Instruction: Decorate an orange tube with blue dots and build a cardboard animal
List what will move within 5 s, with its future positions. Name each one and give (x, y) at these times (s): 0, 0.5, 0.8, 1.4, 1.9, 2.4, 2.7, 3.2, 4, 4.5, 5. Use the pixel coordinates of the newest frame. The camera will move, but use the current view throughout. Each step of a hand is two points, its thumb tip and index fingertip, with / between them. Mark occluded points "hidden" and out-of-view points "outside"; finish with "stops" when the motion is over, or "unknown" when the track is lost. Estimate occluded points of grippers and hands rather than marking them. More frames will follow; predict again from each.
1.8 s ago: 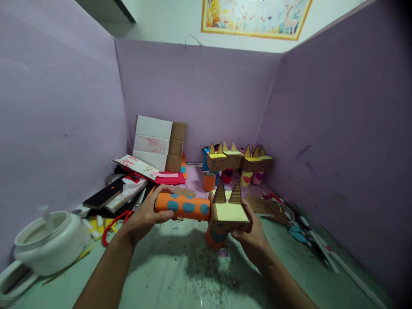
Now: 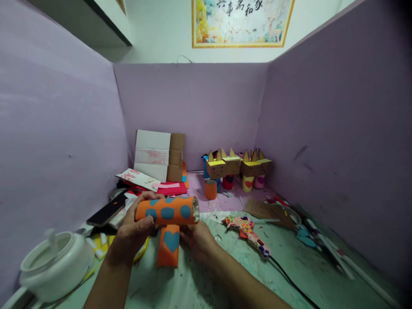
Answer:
orange tube with blue dots: (167, 211) (198, 218) (223, 236) (212, 229) (207, 226) (205, 222) (207, 223) (207, 225) (205, 222) (202, 220) (201, 219)
cardboard animal with orange body and blue heart: (170, 239) (163, 230) stops
floral patterned hot glue gun: (245, 230) (245, 230) (245, 230) (245, 230) (258, 212) (271, 218) (266, 224) (261, 227) stops
left hand: (153, 216)/(152, 198) (187, 224)/(181, 205) (208, 249)/(212, 227) (220, 250)/(218, 224) (214, 239)/(208, 220) (204, 231)/(202, 216) (196, 231)/(202, 216) (195, 233)/(203, 217) (194, 229)/(199, 214) (194, 227)/(196, 212) (196, 225)/(196, 212)
right hand: (180, 220)/(181, 216) (215, 231)/(223, 193) (239, 237)/(233, 193) (247, 220)/(258, 230) (250, 229)/(249, 228) (252, 239)/(249, 242) (249, 247)/(244, 249) (247, 250)/(251, 256) (247, 256)/(249, 259) (247, 255)/(242, 258) (247, 254)/(242, 254)

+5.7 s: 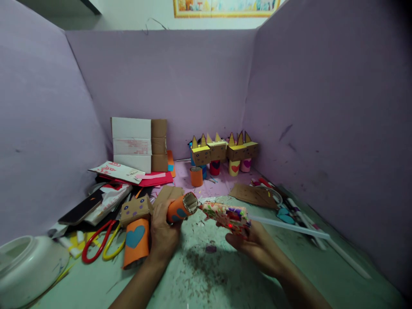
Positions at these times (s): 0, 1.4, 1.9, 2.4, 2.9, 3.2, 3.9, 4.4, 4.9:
orange tube with blue dots: (182, 208) (181, 208) (182, 210) (185, 212) (188, 216) (188, 216) (185, 213) stops
floral patterned hot glue gun: (228, 216) (228, 217) (229, 215) (230, 214) (231, 214) (232, 216) (238, 210) (231, 213) (231, 215)
left hand: (179, 213)/(176, 202) (180, 212)/(176, 201) (181, 214)/(178, 202) (181, 217)/(180, 204) (178, 222)/(183, 206) (178, 222)/(183, 206) (182, 218)/(181, 204) stops
right hand: (223, 236)/(215, 229) (227, 237)/(228, 238) (227, 236)/(230, 237) (226, 235)/(231, 237) (227, 234)/(230, 235) (226, 235)/(228, 234) (229, 227)/(223, 220) (228, 236)/(224, 232) (228, 237)/(228, 235)

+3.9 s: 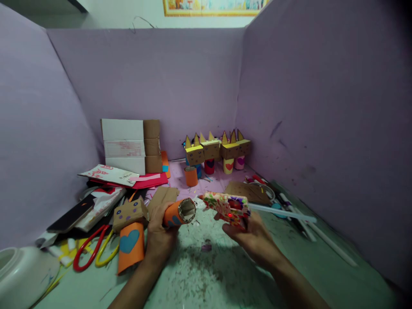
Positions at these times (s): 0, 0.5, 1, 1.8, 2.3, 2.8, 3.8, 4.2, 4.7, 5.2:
orange tube with blue dots: (179, 214) (178, 214) (179, 215) (182, 217) (181, 214) (183, 216) (172, 208) (127, 196) (82, 196) (87, 203)
cardboard animal with orange body and blue heart: (131, 227) (131, 227) (131, 227) (131, 227) (131, 227) (131, 227) (131, 227) (131, 227) (133, 231) (145, 227)
floral patterned hot glue gun: (229, 208) (223, 212) (223, 214) (224, 215) (232, 209) (225, 213) (219, 201) (216, 204) (219, 208) (219, 208)
left hand: (176, 219)/(174, 205) (177, 218)/(174, 205) (176, 220)/(175, 205) (176, 223)/(180, 207) (176, 220)/(177, 206) (174, 222)/(178, 207) (182, 221)/(175, 211) (139, 209)/(133, 201) (98, 201)/(85, 196) (97, 202)/(97, 199)
right hand: (222, 226)/(216, 219) (221, 234)/(217, 230) (221, 235)/(222, 233) (220, 235)/(216, 228) (224, 230)/(221, 227) (222, 233)/(223, 232) (216, 209)/(222, 215) (209, 207)/(217, 203) (122, 216)/(132, 208) unknown

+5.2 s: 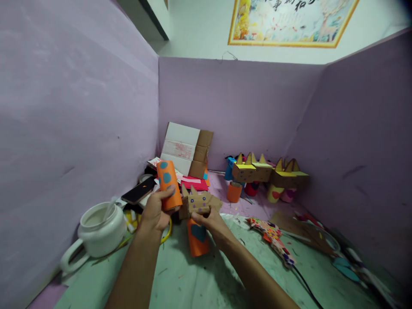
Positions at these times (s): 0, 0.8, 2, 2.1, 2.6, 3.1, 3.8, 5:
orange tube with blue dots: (169, 186) (210, 200) (205, 195) (217, 205) (229, 211) (224, 211) (229, 218) (230, 221)
cardboard animal with orange body and blue heart: (200, 224) (226, 225) (275, 238) (274, 240) stops
left hand: (176, 188)/(174, 185) (213, 208)/(215, 204) (201, 186)/(192, 180) (206, 188)/(200, 189) (222, 198)/(215, 197) (224, 216)/(215, 200) (228, 222)/(220, 208) (230, 220)/(220, 209)

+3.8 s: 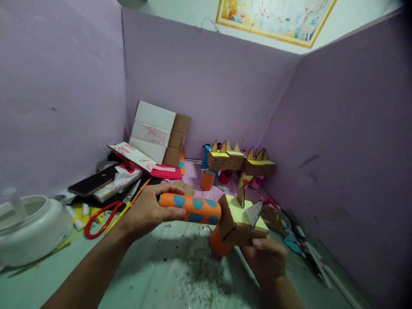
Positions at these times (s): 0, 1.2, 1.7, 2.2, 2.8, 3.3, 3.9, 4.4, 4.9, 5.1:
orange tube with blue dots: (190, 209) (191, 211) (189, 211) (190, 211) (188, 212) (188, 211) (190, 211) (190, 203) (187, 215) (189, 218)
left hand: (188, 213)/(183, 198) (190, 210)/(184, 199) (189, 210)/(183, 199) (189, 210)/(184, 200) (187, 209)/(182, 200) (186, 208)/(182, 199) (181, 191)/(187, 191) (194, 224)/(198, 206) (181, 195)/(184, 194) (189, 210)/(186, 207)
right hand: (254, 241)/(248, 208) (252, 241)/(246, 208) (246, 242)/(245, 204) (246, 239)/(242, 207) (243, 235)/(241, 208) (243, 237)/(244, 209) (254, 226)/(252, 212) (250, 221)/(245, 203) unknown

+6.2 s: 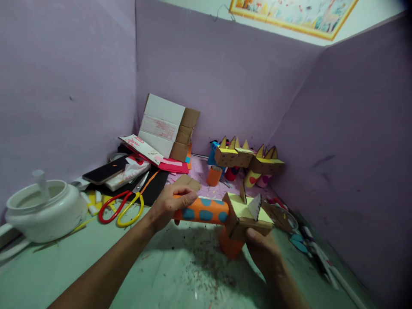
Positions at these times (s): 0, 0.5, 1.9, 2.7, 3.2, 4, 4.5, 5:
orange tube with blue dots: (200, 210) (204, 193) (192, 191) (191, 203) (191, 204) (189, 201) (194, 207) (196, 209)
cardboard animal with orange body and blue heart: (243, 223) (238, 222) (220, 234) (222, 233) (223, 234) (237, 226) stops
left hand: (199, 193)/(197, 202) (181, 168)/(196, 182) (208, 218)/(206, 198) (189, 211)/(192, 183) (189, 210)/(187, 194) (172, 169)/(180, 169) (189, 178)/(184, 194) (187, 180)/(182, 196)
right hand: (246, 229)/(240, 212) (250, 210)/(240, 203) (235, 218)/(210, 214) (229, 217)/(212, 213) (230, 219)/(214, 213) (236, 231)/(234, 204) (229, 237)/(238, 206) (234, 235)/(232, 213)

